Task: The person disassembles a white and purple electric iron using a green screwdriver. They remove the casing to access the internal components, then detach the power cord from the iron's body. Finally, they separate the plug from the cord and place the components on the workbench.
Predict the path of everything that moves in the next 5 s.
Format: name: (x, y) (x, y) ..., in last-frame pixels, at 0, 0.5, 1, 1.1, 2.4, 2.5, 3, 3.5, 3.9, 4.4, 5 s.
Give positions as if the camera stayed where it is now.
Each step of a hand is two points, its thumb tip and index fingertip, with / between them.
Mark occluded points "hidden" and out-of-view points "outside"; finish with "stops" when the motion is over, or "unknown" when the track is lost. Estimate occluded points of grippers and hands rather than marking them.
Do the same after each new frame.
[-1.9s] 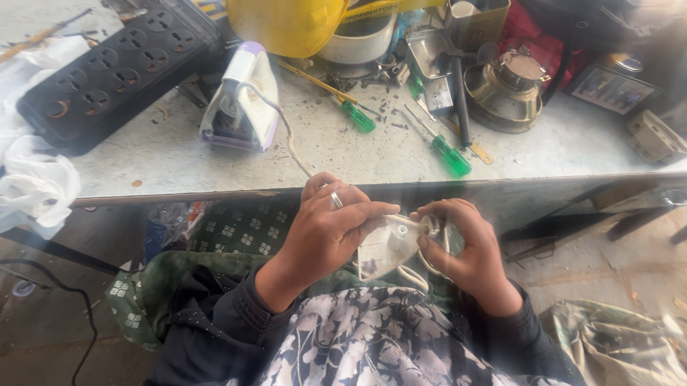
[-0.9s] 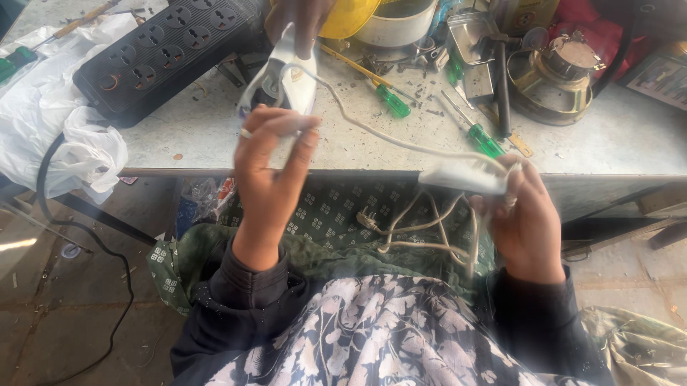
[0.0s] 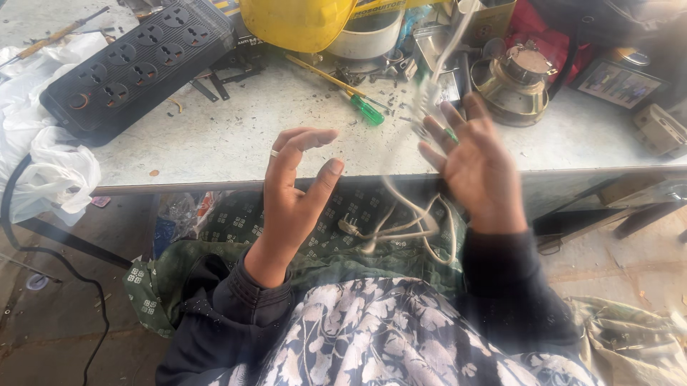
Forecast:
white power cord with plug: (419, 214) (423, 187) (465, 164) (465, 162) (450, 160) (447, 154) (450, 160) (403, 224) (293, 136) (341, 152) (341, 152)
left hand: (342, 164)/(335, 138) (361, 178)/(356, 149) (365, 181)/(365, 163) (365, 182)/(366, 166) (402, 231)/(404, 196) (394, 234)/(394, 201) (385, 225)/(382, 210) (327, 184)/(337, 173) (177, 142)/(158, 115) (279, 145)/(222, 104) (275, 146)/(242, 118)
right hand: (477, 122)/(470, 95) (431, 165)/(438, 136) (436, 181)/(446, 159) (445, 175)/(456, 156) (484, 168)/(472, 133) (475, 169)/(468, 132) (438, 192)/(453, 146) (437, 192)/(457, 144) (430, 197)/(439, 162) stops

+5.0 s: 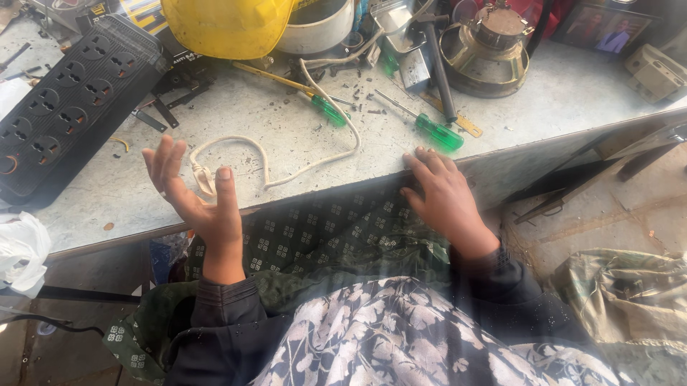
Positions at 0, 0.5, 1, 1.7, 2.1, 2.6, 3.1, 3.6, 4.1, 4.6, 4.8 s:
white power cord with plug: (281, 181) (281, 181) (281, 181) (281, 181) (290, 176) (277, 163) (256, 162) (270, 198) (290, 216) (328, 206) (327, 216)
left hand: (226, 170)/(184, 146) (240, 171)/(229, 162) (249, 172)/(252, 167) (282, 173)/(270, 164) (291, 175)/(278, 171) (280, 171)/(271, 169) (259, 165)/(253, 157) (199, 164)/(181, 129) (225, 172)/(217, 146) (230, 176)/(253, 156) (254, 190)/(267, 166)

